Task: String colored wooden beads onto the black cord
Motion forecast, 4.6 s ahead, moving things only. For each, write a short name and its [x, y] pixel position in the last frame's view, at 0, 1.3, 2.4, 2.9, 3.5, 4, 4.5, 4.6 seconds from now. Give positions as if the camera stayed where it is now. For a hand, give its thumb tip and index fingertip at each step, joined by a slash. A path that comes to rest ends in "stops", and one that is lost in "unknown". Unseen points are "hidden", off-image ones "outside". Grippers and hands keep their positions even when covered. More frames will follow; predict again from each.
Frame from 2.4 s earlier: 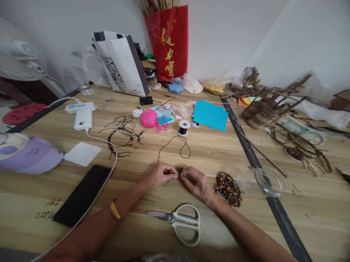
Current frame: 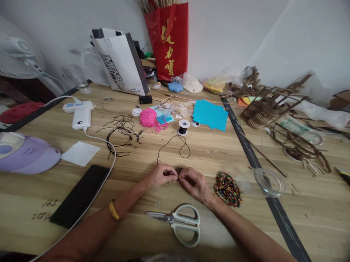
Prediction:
left hand: [177, 179]/[177, 179] [177, 179]/[177, 180] [177, 179]/[177, 180] [177, 179]/[177, 180] [178, 180]/[178, 180] [177, 172]/[180, 172] [180, 180]/[180, 179] [179, 181]/[179, 181]

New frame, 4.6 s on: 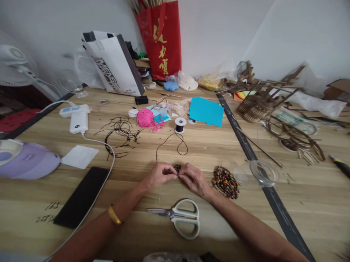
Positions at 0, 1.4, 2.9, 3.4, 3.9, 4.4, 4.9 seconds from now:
left hand: [177, 177]/[177, 177] [174, 173]/[173, 174] stops
right hand: [180, 176]/[178, 178] [184, 172]/[177, 160] [187, 170]/[180, 163] [187, 171]/[178, 163] [184, 173]/[175, 166] [187, 169]/[182, 169] [187, 175]/[186, 176]

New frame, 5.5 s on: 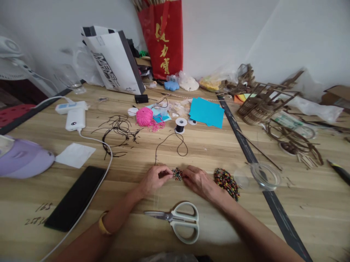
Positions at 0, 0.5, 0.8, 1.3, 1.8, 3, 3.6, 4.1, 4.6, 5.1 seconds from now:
small wooden bead: hidden hidden hidden [179, 174] [176, 177] [176, 178] [175, 179] [175, 180] [175, 180] hidden
right hand: [185, 178]/[183, 180] [187, 175]/[185, 177] [186, 175]/[183, 176] [181, 176]/[179, 177] [179, 179]/[176, 179] [178, 180]/[175, 181] [178, 180]/[175, 180] [177, 181]/[175, 182] [178, 182]/[176, 183] [181, 180]/[177, 180]

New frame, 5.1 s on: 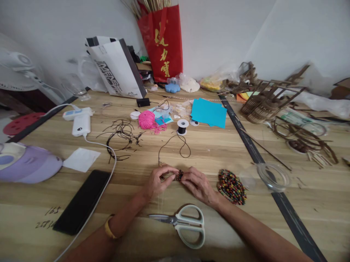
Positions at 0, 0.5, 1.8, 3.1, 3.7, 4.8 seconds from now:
left hand: [175, 176]/[179, 174] [178, 180]/[179, 183] [177, 180]/[178, 182] [179, 182]/[179, 184] [178, 181]/[180, 184] [173, 180]/[180, 177]

